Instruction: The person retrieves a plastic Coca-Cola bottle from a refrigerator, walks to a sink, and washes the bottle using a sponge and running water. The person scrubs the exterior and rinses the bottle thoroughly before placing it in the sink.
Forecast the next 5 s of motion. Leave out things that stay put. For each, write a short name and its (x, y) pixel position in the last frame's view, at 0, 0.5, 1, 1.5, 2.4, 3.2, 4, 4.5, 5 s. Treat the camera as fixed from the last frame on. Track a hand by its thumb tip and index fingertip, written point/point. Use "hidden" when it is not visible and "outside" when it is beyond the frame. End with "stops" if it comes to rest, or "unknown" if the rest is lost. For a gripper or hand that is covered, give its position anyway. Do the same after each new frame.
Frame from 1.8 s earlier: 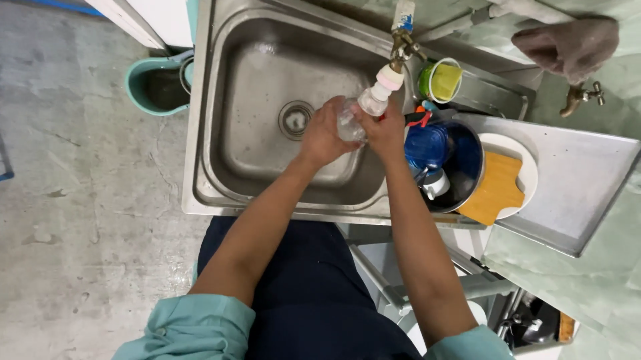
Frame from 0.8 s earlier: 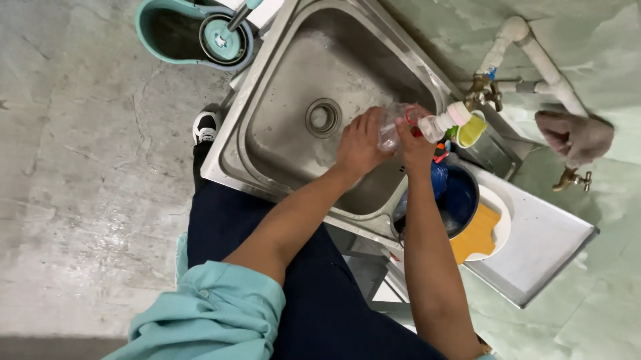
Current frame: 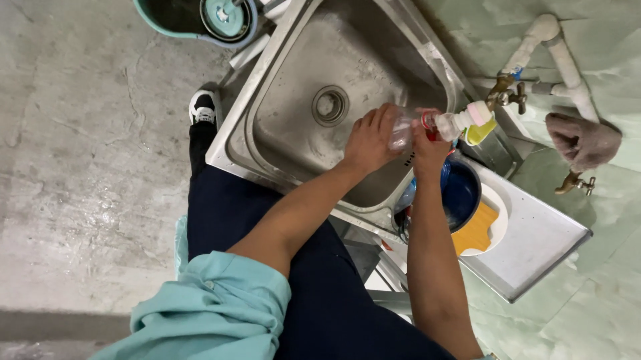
clear plastic Coca-Cola bottle: (400, 132) (400, 130) (399, 130) (384, 136) (373, 113) (348, 104) (351, 121) (364, 113) (372, 116)
red Coca-Cola label: hidden hidden hidden (378, 138) (372, 113) (372, 101) (352, 141) (365, 135) (377, 137)
left hand: (402, 148)/(394, 105) (401, 148)/(395, 103) (402, 146)/(395, 102) (394, 166)/(382, 94) (326, 122)/(320, 110) (339, 97)/(341, 79) (399, 86)/(407, 73) (412, 105)/(434, 93) (402, 115)/(420, 99)
right hand: (409, 122)/(424, 114) (410, 123)/(425, 113) (411, 122)/(423, 114) (411, 120)/(424, 112) (423, 106)/(433, 104) (384, 84)/(380, 77) (334, 145)/(333, 144) (343, 145)/(339, 143) (366, 143)/(356, 143)

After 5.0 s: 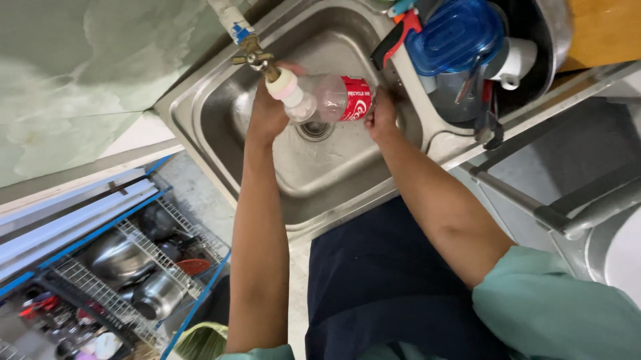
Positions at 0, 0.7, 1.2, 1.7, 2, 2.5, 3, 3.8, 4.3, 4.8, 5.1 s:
clear plastic Coca-Cola bottle: (329, 98) (261, 140) (306, 98) (304, 116) (329, 107) (320, 119) (329, 108) (330, 118) (329, 126) (334, 125) (315, 122)
red Coca-Cola label: (356, 99) (264, 131) (320, 82) (310, 126) (332, 111) (336, 128) (331, 117) (331, 128) (331, 134) (331, 138) (319, 131)
red bottle cap: hidden hidden hidden hidden hidden hidden hidden (381, 111) (379, 97) (318, 87) (275, 80)
left hand: (310, 101)/(300, 75) (230, 192)/(236, 179) (319, 159)/(273, 140) (320, 126)/(290, 100) (344, 111)/(308, 82) (343, 133)/(304, 94) (332, 84)/(302, 60) (333, 69)/(316, 55) (339, 65)/(316, 45) (334, 100)/(308, 55) (296, 82)/(279, 73)
right hand: (381, 87)/(374, 99) (281, 58)/(279, 57) (320, 85)/(324, 84) (321, 113)/(320, 89) (374, 76)/(363, 80) (297, 105)/(307, 77) (354, 71)/(354, 69) (378, 94)/(372, 83) (371, 75)/(367, 71) (343, 55)/(347, 31) (324, 102)/(318, 66)

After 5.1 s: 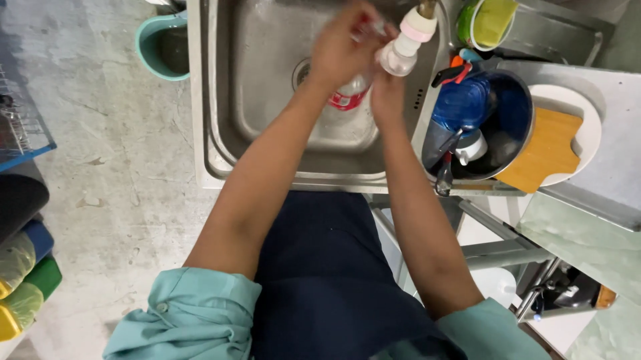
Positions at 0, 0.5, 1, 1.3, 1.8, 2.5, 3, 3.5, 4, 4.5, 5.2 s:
clear plastic Coca-Cola bottle: (350, 90) (342, 97) (341, 98) (345, 103) (350, 106) (334, 70) (312, 48) (355, 80) (371, 100) (324, 62) (241, 155)
red Coca-Cola label: (347, 100) (345, 104) (350, 107) (352, 112) (355, 113) (320, 96) (407, 113) (397, 153) (406, 155) (361, 68) (366, 90)
red bottle cap: (363, 24) (318, 29) (306, 29) hidden hidden hidden outside hidden hidden hidden (223, 167)
left hand: (376, 44)/(375, 23) (330, 29)/(324, 29) (325, 34)/(319, 29) (336, 37)/(332, 33) (334, 28)/(331, 20) outside outside (325, 44)/(311, 43) (403, 55)/(406, 34) (333, 71)/(309, 63) (231, 147)/(210, 159)
right hand: (364, 79)/(384, 47) (345, 110)/(361, 99) (352, 111)/(360, 85) (361, 100)/(363, 94) (365, 107)/(370, 106) (354, 128)/(348, 119) (432, 146)/(427, 145) (418, 168)/(430, 138) (409, 134)/(420, 132) (365, 36)/(353, 32) (344, 55)/(348, 70)

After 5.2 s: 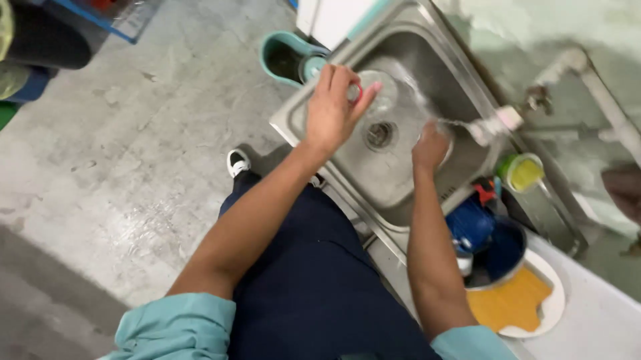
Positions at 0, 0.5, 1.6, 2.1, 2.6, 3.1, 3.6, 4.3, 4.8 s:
clear plastic Coca-Cola bottle: (375, 93) (104, 83) outside outside outside (393, 99) (428, 97) (419, 131) (413, 136)
red Coca-Cola label: (445, 142) (415, 144) outside outside hidden hidden hidden hidden hidden
red bottle cap: (355, 92) (71, 100) outside outside outside (257, 67) hidden hidden (369, 116)
left hand: (375, 83)/(354, 79) (78, 89)/(72, 94) outside outside outside (280, 72)/(272, 67) (303, 105)/(300, 110) (423, 115)/(421, 118) (372, 106)/(372, 104)
right hand: (431, 121)/(422, 135) (431, 124)/(423, 135) outside outside (5, 120)/outside (365, 115)/(420, 101) (417, 96)/(462, 83) (403, 127)/(426, 108) (437, 109)/(437, 116)

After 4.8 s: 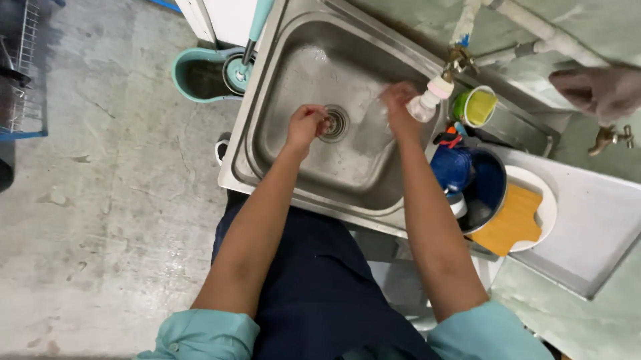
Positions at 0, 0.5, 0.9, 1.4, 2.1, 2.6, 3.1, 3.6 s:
clear plastic Coca-Cola bottle: (375, 128) (376, 128) (379, 163) (453, 201) (400, 172) (383, 124) (381, 129) (386, 123)
red bottle cap: (324, 124) (325, 103) (338, 105) hidden hidden hidden hidden hidden
left hand: (323, 113)/(322, 110) (314, 90)/(332, 89) (342, 104)/(344, 95) (399, 131)/(404, 118) (408, 75)/(414, 80) (390, 147)/(375, 106) (386, 154)/(372, 112) (385, 146)/(374, 105)
right hand: (386, 92)/(389, 99) (387, 102)/(395, 104) (360, 105)/(376, 115) (382, 142)/(404, 144) (389, 126)/(384, 132) (386, 96)/(393, 97) (377, 127)/(398, 107) (399, 146)/(422, 133)

